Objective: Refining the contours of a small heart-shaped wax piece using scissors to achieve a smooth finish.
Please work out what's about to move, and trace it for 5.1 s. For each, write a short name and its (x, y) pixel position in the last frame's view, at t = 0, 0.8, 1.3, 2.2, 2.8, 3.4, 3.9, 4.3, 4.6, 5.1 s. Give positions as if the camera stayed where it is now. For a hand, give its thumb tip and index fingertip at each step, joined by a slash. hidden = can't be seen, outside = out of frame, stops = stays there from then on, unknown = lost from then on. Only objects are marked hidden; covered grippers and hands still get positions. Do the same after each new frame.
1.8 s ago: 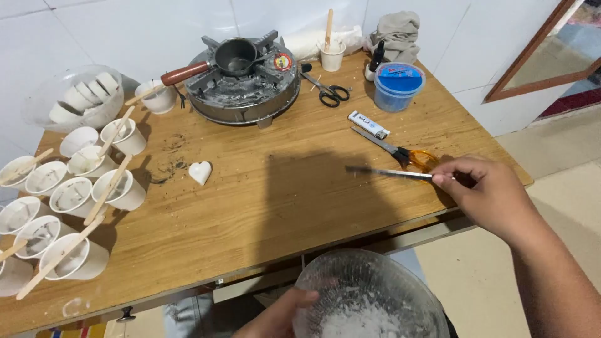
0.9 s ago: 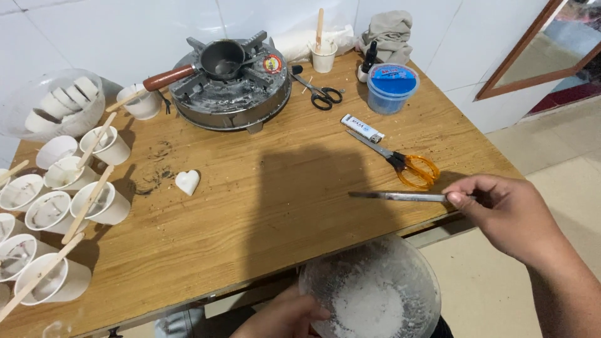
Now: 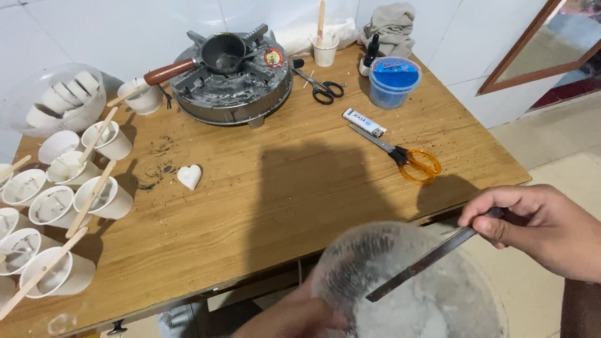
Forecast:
clear plastic bowl of wax shavings: (406, 289) (270, 168) (274, 171) stops
thin flat metal strip: (432, 257) (307, 123) (323, 107) (326, 136) (326, 136) (326, 136) (326, 136) hidden hidden hidden
white heart-shaped wax piece: (190, 176) (190, 176) (190, 176) (194, 165) (201, 55) (221, 90) (212, 86) (213, 105) (214, 96) (212, 94)
orange-handled scissors: (397, 153) (397, 153) (397, 153) (397, 153) (397, 153) (409, 156) (301, 82) (266, 109) (278, 118) (268, 108)
left hand: (339, 309)/(357, 252) (228, 170)/(239, 158) (159, 130)/(145, 107) (197, 171)/(187, 160) (199, 72)/(195, 40) (219, 104)/(216, 79) (214, 99)/(208, 73) (221, 109)/(213, 95) (227, 103)/(207, 80) (228, 111)/(206, 76)
right hand: (474, 222)/(461, 227) (347, 121)/(343, 126) (362, 125)/(373, 128) (295, 134)/(296, 133) (401, 172)/(415, 162) (433, 171)/(430, 160) (312, 134)/(291, 104) (274, 154)/(259, 122) (285, 156)/(275, 122) (278, 154)/(270, 126)

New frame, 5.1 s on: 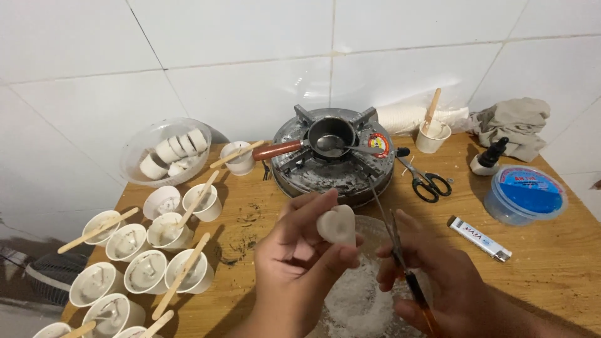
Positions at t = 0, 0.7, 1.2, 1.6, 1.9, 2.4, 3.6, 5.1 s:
white heart-shaped wax piece: (337, 226) (334, 217) (340, 215) (340, 213) (338, 216) (333, 221) (352, 231) (346, 235)
orange-handled scissors: (407, 269) (402, 268) (402, 265) (401, 266) (402, 267) (414, 274) (399, 274) (394, 268)
left hand: (351, 249)/(331, 198) (350, 242)/(321, 191) (338, 232)/(332, 196) (337, 228)/(331, 198) (336, 231)/(329, 200) (343, 237)/(321, 209) (362, 255)/(340, 207) (364, 255)/(335, 212)
right hand: (397, 307)/(381, 251) (392, 299)/(379, 247) (392, 297)/(379, 244) (394, 299)/(379, 245) (394, 298)/(379, 246) (390, 306)/(388, 260) (380, 308)/(376, 266) (388, 277)/(378, 239)

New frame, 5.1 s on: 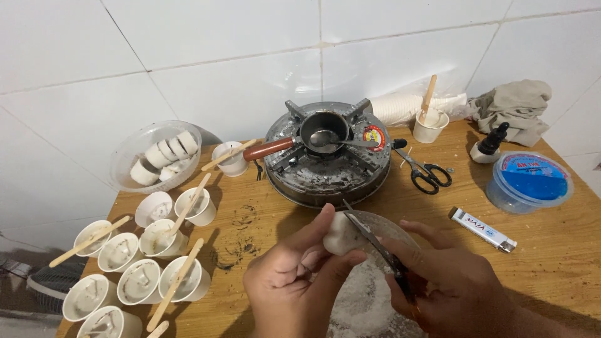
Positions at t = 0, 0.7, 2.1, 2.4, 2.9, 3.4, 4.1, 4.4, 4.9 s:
left hand: (364, 256)/(331, 212) (364, 257)/(331, 211) (357, 249)/(335, 202) (350, 244)/(334, 202) (349, 242)/(335, 202) (351, 244)/(341, 205) (340, 236)/(340, 201) (329, 227)/(347, 203) (323, 225)/(341, 203)
right hand: (391, 276)/(379, 238) (393, 281)/(382, 242) (393, 275)/(385, 240) (390, 277)/(384, 232) (392, 284)/(386, 238) (395, 279)/(385, 238) (393, 277)/(385, 236) (395, 270)/(391, 232) (394, 261)/(390, 224)

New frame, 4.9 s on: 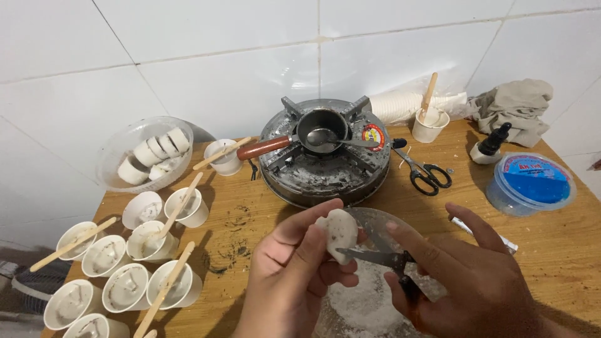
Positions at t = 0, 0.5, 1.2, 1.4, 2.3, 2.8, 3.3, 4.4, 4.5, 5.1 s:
white heart-shaped wax piece: (339, 234) (342, 238) (340, 238) (340, 239) (336, 227) (334, 221) (341, 216) (337, 223) stops
orange-handled scissors: (399, 262) (405, 261) (402, 260) (402, 261) (482, 281) (416, 250) (410, 257) (401, 256) stops
left hand: (321, 229)/(340, 205) (325, 232)/(342, 208) (323, 231)/(339, 208) (324, 231)/(342, 210) (349, 281)/(361, 233) (322, 229)/(323, 207) (336, 236)/(328, 207) (349, 247)/(320, 197) stops
right hand: (394, 266)/(391, 228) (406, 268)/(397, 228) (401, 269)/(396, 230) (402, 268)/(396, 233) (491, 323)/(511, 291) (389, 271)/(385, 234) (385, 273)/(393, 234) (397, 265)/(389, 232) (400, 265)/(391, 231) (400, 269)/(391, 233)

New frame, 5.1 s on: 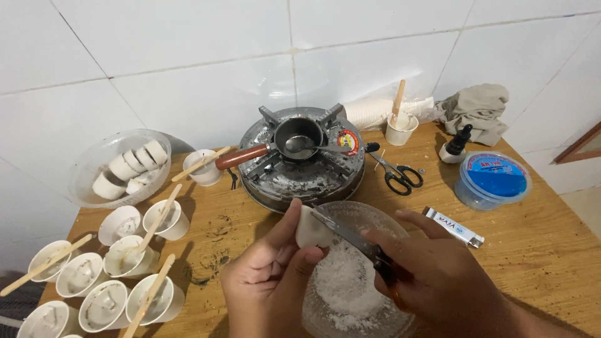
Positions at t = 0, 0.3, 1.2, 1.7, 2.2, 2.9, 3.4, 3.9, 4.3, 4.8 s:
white heart-shaped wax piece: (313, 228) (313, 229) (316, 234) (316, 234) (316, 234) (316, 236) (316, 234) (316, 238) (315, 235) (319, 242)
left hand: (323, 247)/(297, 204) (322, 249)/(299, 206) (323, 251)/(302, 210) (323, 254)/(302, 211) (320, 250)/(303, 210) (319, 253)/(302, 211) (315, 247)/(303, 209) (313, 250)/(303, 213) (311, 247)/(304, 212) (311, 252)/(312, 220)
right hand: (378, 267)/(366, 234) (372, 269)/(363, 235) (367, 269)/(361, 238) (371, 271)/(366, 239) (374, 274)/(368, 240) (367, 275)/(362, 245) (366, 275)/(363, 245) (372, 275)/(365, 247) (368, 282)/(363, 246) (369, 274)/(363, 246)

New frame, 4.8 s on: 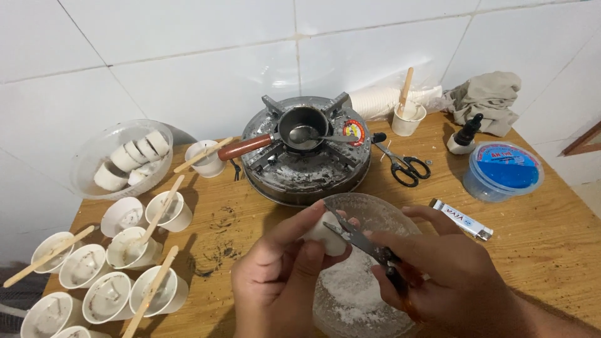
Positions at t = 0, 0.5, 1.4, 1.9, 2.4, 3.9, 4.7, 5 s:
white heart-shaped wax piece: (326, 234) (322, 233) (324, 231) (324, 233) (327, 235) (331, 240) (350, 263) hidden
orange-handled scissors: (384, 256) (383, 263) (385, 258) (385, 262) (388, 260) (389, 257) (472, 259) (443, 262)
left hand: (318, 244)/(318, 212) (315, 240)/(317, 209) (313, 240)/(314, 206) (313, 243)/(317, 209) (316, 245)/(318, 212) (318, 250)/(323, 214) (354, 269)/(363, 242) (364, 300)/(370, 304)
right hand: (376, 267)/(370, 239) (374, 274)/(369, 246) (382, 266)/(369, 240) (375, 275)/(368, 245) (381, 264)/(371, 243) (386, 265)/(378, 237) (476, 291)/(480, 264) (456, 293)/(451, 254)

